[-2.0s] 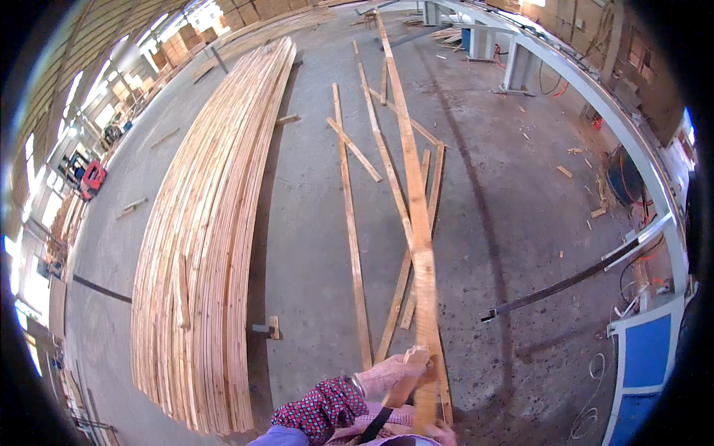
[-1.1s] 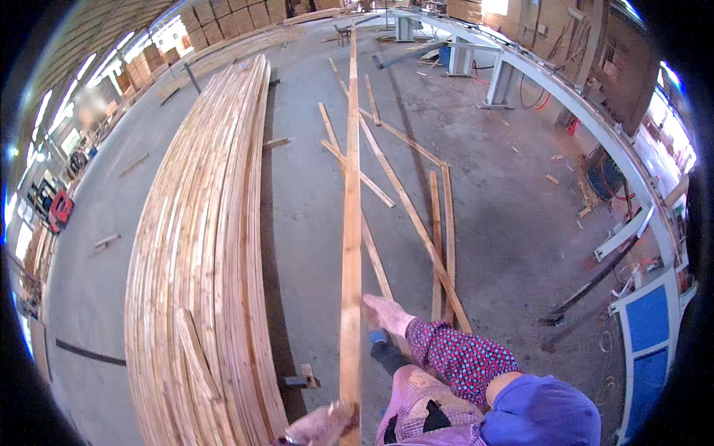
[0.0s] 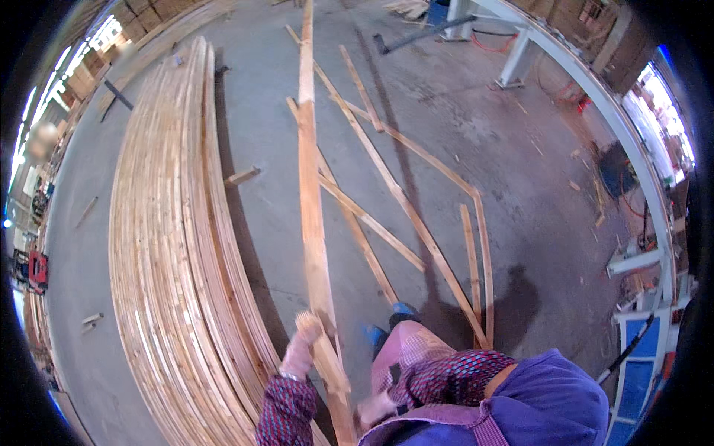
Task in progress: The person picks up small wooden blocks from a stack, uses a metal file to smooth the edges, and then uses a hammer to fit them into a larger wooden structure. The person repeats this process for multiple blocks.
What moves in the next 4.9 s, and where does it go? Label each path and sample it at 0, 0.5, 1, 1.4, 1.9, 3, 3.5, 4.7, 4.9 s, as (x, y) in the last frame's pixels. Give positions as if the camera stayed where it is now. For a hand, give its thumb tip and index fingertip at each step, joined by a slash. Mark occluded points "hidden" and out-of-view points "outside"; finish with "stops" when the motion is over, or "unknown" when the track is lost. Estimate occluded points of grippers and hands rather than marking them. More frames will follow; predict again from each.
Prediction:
long wooden plank: (311, 206) (323, 121) (315, 86) (299, 84) (238, 134) (205, 195) (241, 254) (241, 148) (241, 148)
small finger-jointed wooden block: (325, 355) hidden hidden hidden hidden hidden (297, 384) (248, 302) (221, 258)
left hand: (318, 326)/(328, 327) (321, 290)/(323, 293) (324, 231)/(327, 233) (306, 235)/(308, 234) (266, 311)/(266, 305) (277, 384)/(272, 379) (291, 385)/(293, 387) (244, 311)/(236, 317) (201, 274)/(211, 267)
right hand: (355, 412)/(356, 408) (316, 111)/(317, 122) (318, 104)/(319, 108) (301, 119)/(304, 117) (242, 176)/(248, 169) (207, 219)/(220, 205) (237, 253)/(245, 258) (231, 267)/(242, 266) (226, 215)/(238, 215)

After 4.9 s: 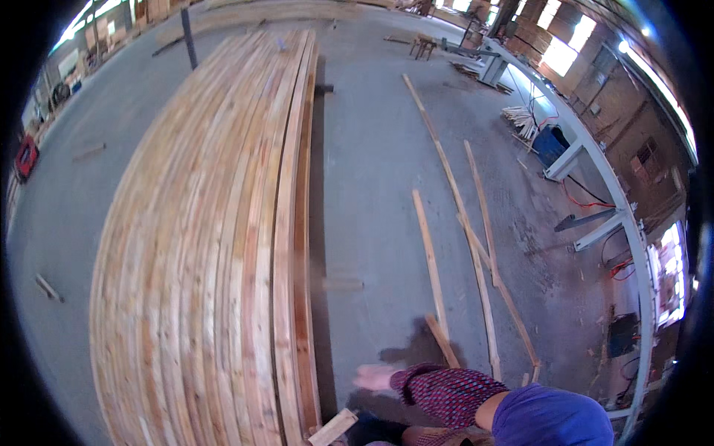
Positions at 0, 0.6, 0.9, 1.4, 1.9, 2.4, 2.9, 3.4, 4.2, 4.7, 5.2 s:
long wooden plank: (302, 245) (302, 245) (302, 245) (302, 245) (302, 245) (302, 245) (314, 54) (315, 52) (316, 51) (297, 123) (274, 310)
small finger-jointed wooden block: (332, 428) (318, 246) (310, 173) (319, 111) (325, 71) (318, 80) (317, 85) (317, 85) (317, 72) (320, 73) (335, 45)
left hand: (301, 444)/(309, 431) (290, 223)/(302, 229) (284, 153)/(297, 161) (300, 104)/(308, 107) (311, 65)/(315, 69) (307, 77)/(312, 82) (310, 83)/(313, 87) (309, 84)/(311, 86) (320, 72)/(320, 75) (314, 72)/(316, 77) (338, 44)/(334, 46)
right hand: (358, 381)/(365, 377) (454, 305)/(455, 325) (435, 233)/(439, 240) (403, 100)/(406, 103) (403, 85)/(407, 90) (346, 37)/(346, 40) (318, 48)/(318, 50) (316, 51)/(316, 53) (318, 50)/(317, 52) (317, 54)/(317, 56) (325, 53)/(327, 54)

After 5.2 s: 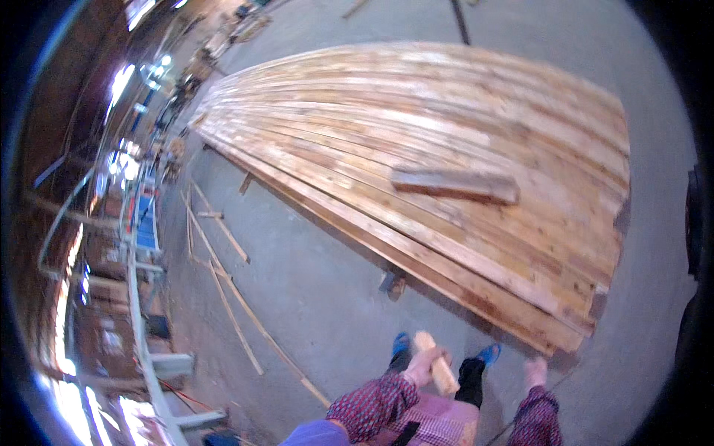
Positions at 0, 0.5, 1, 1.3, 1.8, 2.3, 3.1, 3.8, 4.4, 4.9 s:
small finger-jointed wooden block: (436, 363) (305, 352) (209, 296) (184, 272) (162, 210) (154, 186) (159, 158) (166, 146) (172, 133) (177, 132)
left hand: (431, 371)/(433, 360) (300, 342)/(304, 340) (205, 294)/(210, 291) (177, 283)/(180, 282) (156, 219)/(158, 218) (150, 188)/(151, 188) (156, 160)/(157, 161) (164, 153)/(166, 153) (173, 146)/(174, 146) (182, 141)/(184, 146)
right hand: (518, 362)/(518, 367) (370, 337)/(374, 332) (207, 295)/(214, 293) (186, 264)/(192, 258) (165, 205)/(167, 210) (156, 180)/(156, 187) (160, 156)/(161, 160) (165, 144)/(167, 145) (171, 132)/(173, 132) (176, 132)/(180, 131)

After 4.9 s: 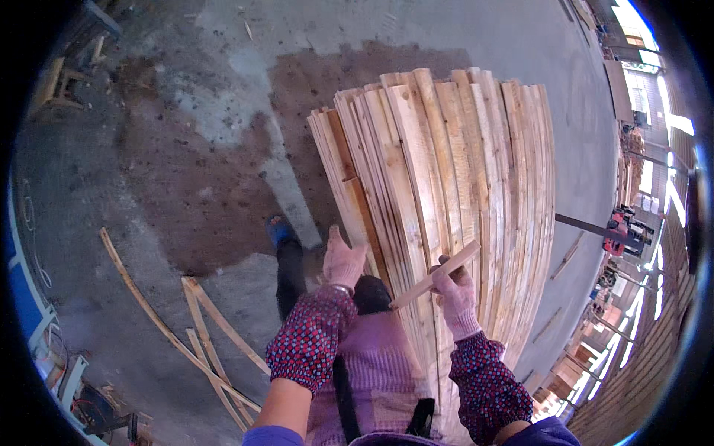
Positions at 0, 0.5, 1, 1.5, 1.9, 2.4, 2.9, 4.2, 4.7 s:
small finger-jointed wooden block: (436, 275) (404, 234) (407, 197) (354, 128) (92, 54) hidden hidden (56, 124) (51, 112)
left hand: (364, 243)/(334, 232) (368, 202)/(337, 192) (362, 208)/(351, 202) (356, 130)/(324, 98) unknown
right hand: (438, 272)/(442, 260) (400, 234)/(406, 220) (426, 184)/(409, 188) (403, 104)/(342, 123) (165, 9)/(142, 40) unknown

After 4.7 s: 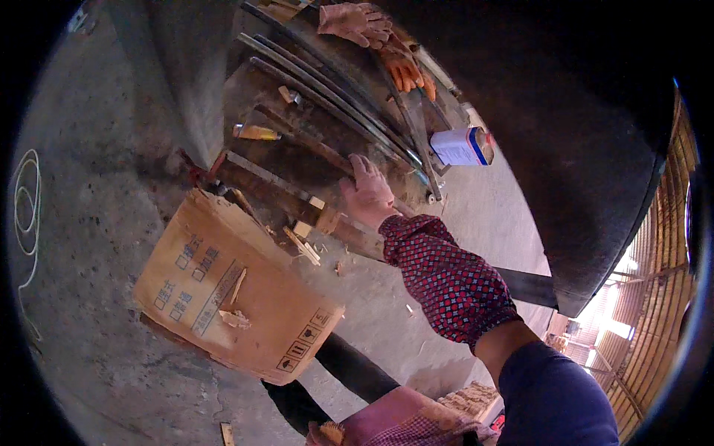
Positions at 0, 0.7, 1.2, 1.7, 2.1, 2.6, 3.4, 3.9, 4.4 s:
small finger-jointed wooden block: (331, 432) (324, 428) (309, 439) (243, 441) (124, 399) hidden hidden hidden hidden
long thin metal file: hidden hidden hidden hidden hidden (243, 24) outside hidden hidden
left hand: (350, 431)/(315, 423) (346, 440)/(301, 425) (323, 445)/(289, 432) outside/(231, 426) (123, 404)/(125, 393) unknown
right hand: (345, 182)/(355, 155) (363, 146)/(381, 128) (362, 160)/(378, 140) (357, 239)/(367, 222) (137, 140)/(145, 140) outside/(276, 4) outside unknown

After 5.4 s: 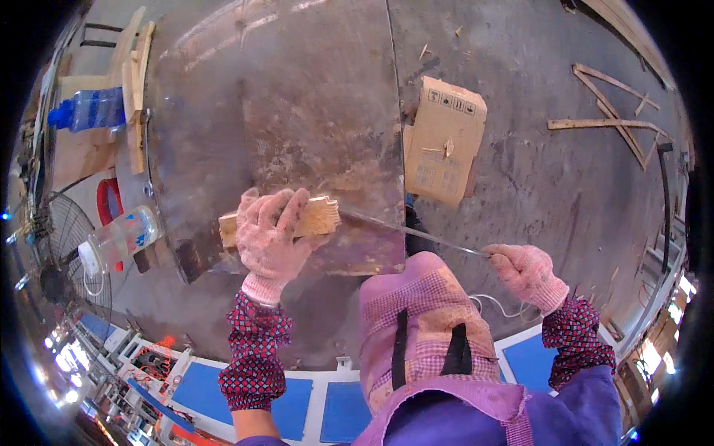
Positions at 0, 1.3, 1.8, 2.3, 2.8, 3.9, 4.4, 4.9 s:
small finger-jointed wooden block: (281, 222) (281, 229) (285, 225) (281, 231) (277, 232) (310, 255) (317, 257) (315, 257)
long thin metal file: (430, 237) (430, 242) (435, 231) (446, 232) (462, 237) (389, 255) (375, 265) (371, 269)
left hand: (314, 240)/(305, 193) (308, 255)/(296, 206) (312, 225)/(283, 182) (277, 182)/(246, 164) (282, 182)/(253, 161) (324, 242)/(289, 207) (330, 242)/(307, 211) (325, 244)/(299, 216)
right hand: (494, 262)/(490, 254) (502, 248)/(497, 241) (508, 234)/(502, 223) (501, 234)/(502, 223) (502, 243)/(510, 244) (421, 287)/(415, 298) (411, 324)/(406, 303) (407, 326)/(399, 311)

